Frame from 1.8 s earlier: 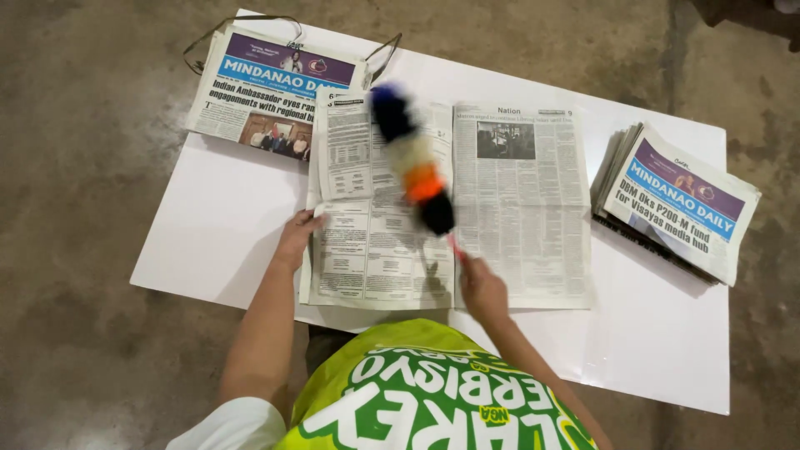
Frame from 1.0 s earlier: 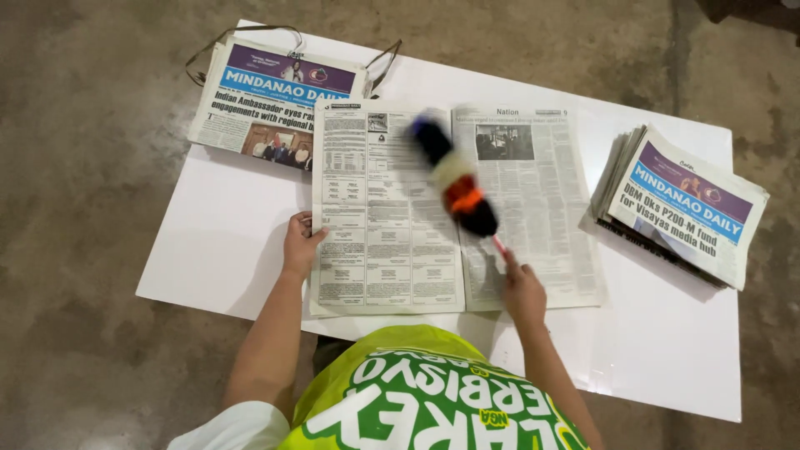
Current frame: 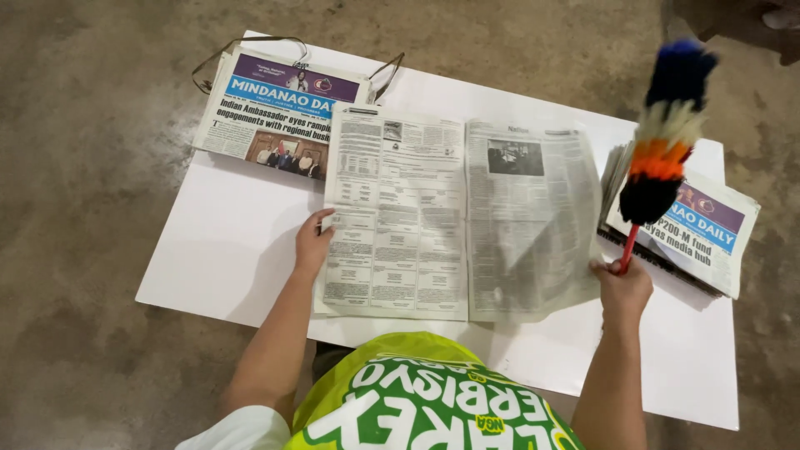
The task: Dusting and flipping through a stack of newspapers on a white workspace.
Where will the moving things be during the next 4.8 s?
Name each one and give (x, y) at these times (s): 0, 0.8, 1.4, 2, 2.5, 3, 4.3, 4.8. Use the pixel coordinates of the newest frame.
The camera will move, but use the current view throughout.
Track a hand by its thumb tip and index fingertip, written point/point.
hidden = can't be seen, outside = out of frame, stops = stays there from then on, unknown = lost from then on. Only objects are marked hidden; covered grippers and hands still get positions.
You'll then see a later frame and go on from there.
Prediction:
multicolored feather duster with red handle: (656, 162) (467, 160) (528, 213) (541, 202) (492, 255) (505, 274) (556, 214) (547, 199)
newspaper headlined 'SM presents The Northwing': (465, 217) (457, 236) (445, 243) (445, 237) (453, 234) (439, 210) (428, 222) (454, 181)
left hand: (337, 231)/(334, 210) (385, 212)/(391, 232) (384, 251)/(374, 252) (385, 246)/(364, 237) (388, 251)/(357, 202) (419, 246)/(416, 201) (423, 265)/(421, 257) (431, 243)/(429, 235)
right hand: (591, 266)/(609, 275) (480, 252)/(470, 269) (541, 285)/(545, 274) (553, 278)/(558, 268) (538, 315)/(541, 303) (533, 315)/(535, 307) (555, 286)/(557, 288) (547, 276)/(549, 266)

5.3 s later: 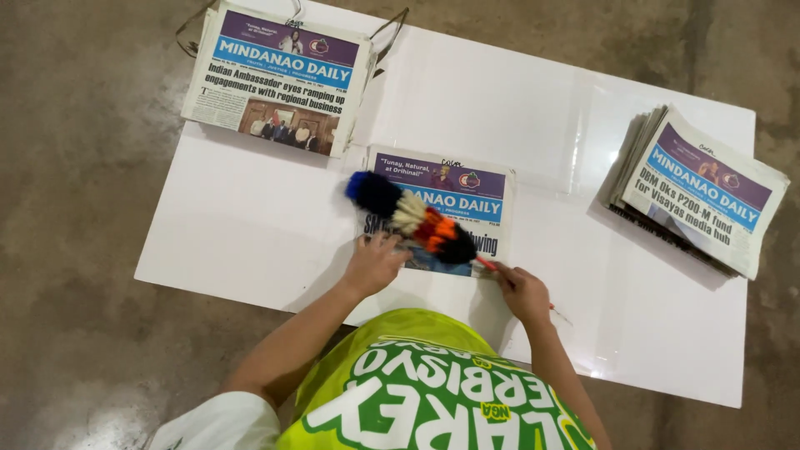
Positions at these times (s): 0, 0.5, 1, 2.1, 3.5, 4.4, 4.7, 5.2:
multicolored feather duster with red handle: (432, 230) (532, 190) (673, 249) (688, 292) (537, 208) (549, 213) (497, 223) (666, 205)
newspaper headlined 'SM presents The Northwing': (438, 212) (438, 219) (582, 161) (729, 208) stops
newspaper headlined 'Indian Ambassador eyes ramping up': (278, 81) (278, 81) (278, 81) (278, 81) (375, 170) (444, 224) (443, 222) (492, 162)
left hand: (398, 262)/(404, 257) (389, 252)/(355, 225) (470, 193)/(476, 175) (580, 170)/(577, 130) (426, 205)/(427, 199) (398, 256)/(367, 218) (396, 254)/(369, 227) (412, 188)/(401, 181)
right hand: (494, 276)/(493, 265) (496, 272)/(513, 280) (587, 291)/(574, 292) (592, 306)/(578, 309) (495, 277)/(492, 276) (549, 292)/(557, 276) (528, 295)/(530, 276) (606, 283)/(621, 273)

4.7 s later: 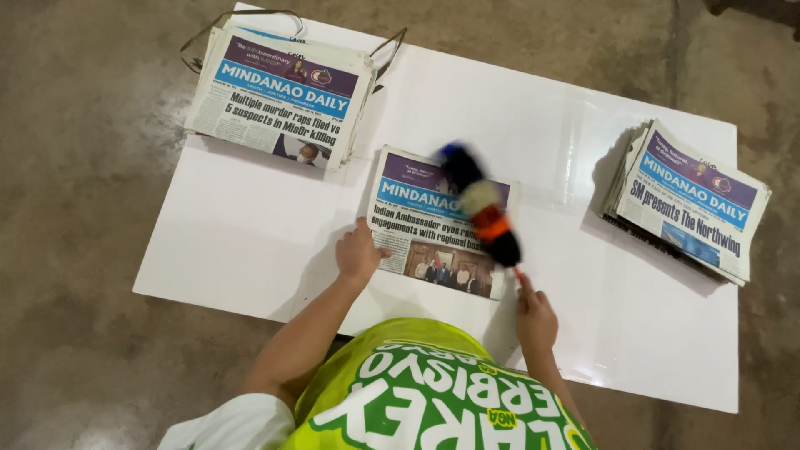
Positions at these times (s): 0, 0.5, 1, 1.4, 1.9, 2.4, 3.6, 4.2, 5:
multicolored feather duster with red handle: (490, 224) (649, 203) (439, 222) (547, 206) (462, 269) (583, 207) (623, 186) (624, 217) (579, 192)
newspaper headlined 'Indian Ambassador eyes ramping up': (438, 222) (484, 162) (468, 186) (455, 181) (463, 183) (465, 191) (458, 192) (436, 205) (442, 202)
left hand: (391, 255)/(365, 228) (408, 187)/(397, 180) (414, 232)/(408, 215) (411, 245)/(418, 198) (397, 232)/(414, 177) (400, 242)/(426, 194) (501, 220)/(499, 211) (283, 252)/(281, 252) (315, 207)/(308, 214)
right hand: (521, 294)/(522, 275) (595, 279)/(609, 269) (483, 295)/(476, 272) (539, 289)/(547, 267) (523, 318)/(513, 301) (539, 270)/(550, 279) (526, 254)/(551, 271) (559, 281)/(571, 293) (542, 264)/(558, 241)

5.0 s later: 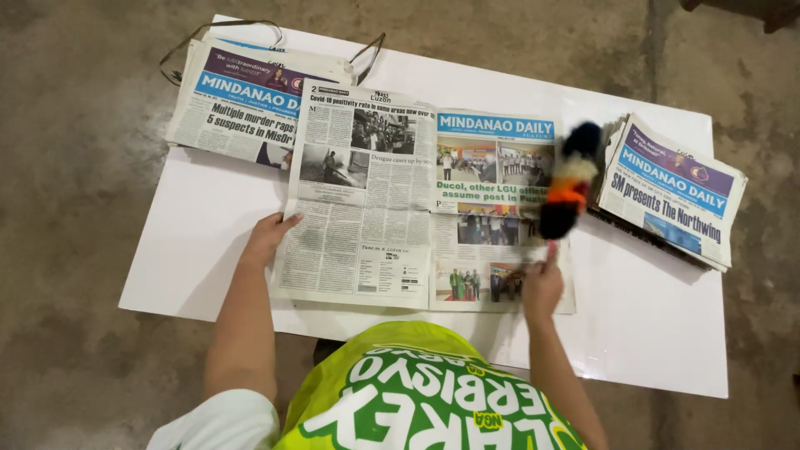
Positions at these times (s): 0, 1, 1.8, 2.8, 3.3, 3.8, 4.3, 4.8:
multicolored feather duster with red handle: (568, 195) (484, 214) (602, 184) (625, 156) (612, 196) (550, 211) (557, 216) (590, 178)
newspaper headlined 'Indian Ambassador eyes ramping up': (432, 209) (434, 196) (421, 184) (395, 193) (389, 189) (394, 187) stops
left hand: (305, 218)/(299, 225) (303, 217)/(294, 222) (340, 191)/(329, 171) (480, 295)/(483, 251) (450, 309)/(463, 293) (458, 306)/(472, 283) (474, 294)/(479, 283) (523, 267)/(521, 261)
right hand: (534, 267)/(549, 244) (520, 292)/(519, 272) (563, 274)/(576, 280) (527, 233)/(534, 252) (540, 269)/(541, 279) (496, 290)/(504, 287) (504, 298)/(518, 306) (512, 281)/(530, 290)

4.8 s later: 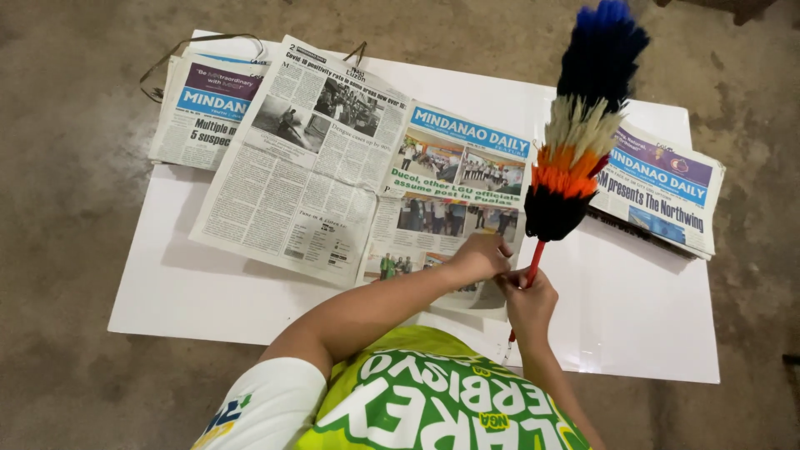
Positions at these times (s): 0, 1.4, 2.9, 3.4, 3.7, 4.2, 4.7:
multicolored feather duster with red handle: (566, 172) (640, 171) (558, 192) (597, 192) (635, 185) (609, 191) (596, 188)
newspaper headlined 'Indian Ambassador eyes ramping up': (379, 191) (429, 216) stops
left hand: (508, 264)/(507, 258) (292, 229)/(279, 228) (302, 221)/(291, 221) stops
right hand: (498, 279)/(515, 286) (571, 257)/(587, 263) (526, 271)/(541, 275) (558, 275)/(571, 282) (571, 264)/(582, 277) (571, 273)/(577, 287) (575, 268)/(576, 287)

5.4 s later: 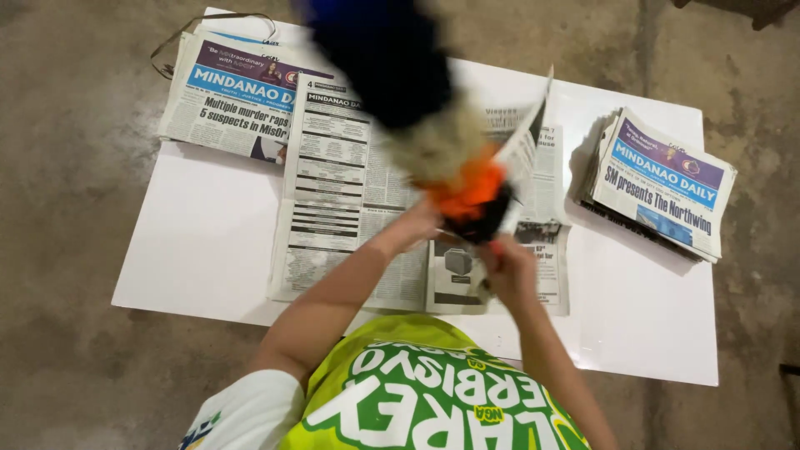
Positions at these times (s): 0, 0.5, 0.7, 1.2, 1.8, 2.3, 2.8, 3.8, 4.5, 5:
multicolored feather duster with red handle: (460, 179) (535, 158) (484, 176) (493, 179) (358, 199) (470, 187) (552, 193) (497, 173) (370, 157) (437, 133)
newspaper headlined 'Indian Ambassador eyes ramping up': (425, 206) (432, 208) (427, 208) (429, 205) (432, 210) (430, 210) (426, 207) (437, 211) (452, 223) (454, 219)
left hand: (460, 209)/(466, 190) (347, 208)/(328, 193) (304, 230)/(292, 224) (299, 241)/(292, 229) (299, 212)/(287, 214) (296, 207)/(286, 212) (290, 207)/(281, 207) (306, 198)/(293, 193) (376, 192)/(369, 167) (377, 204)/(375, 191)
right hand: (493, 245)/(502, 251) (514, 246)/(494, 253) (487, 267)/(485, 251) (511, 257)/(507, 252) (444, 262)/(429, 239) (504, 282)/(503, 262) (551, 278)/(556, 283) (523, 263)/(532, 279) (393, 298)/(414, 293) (409, 292)/(442, 279)

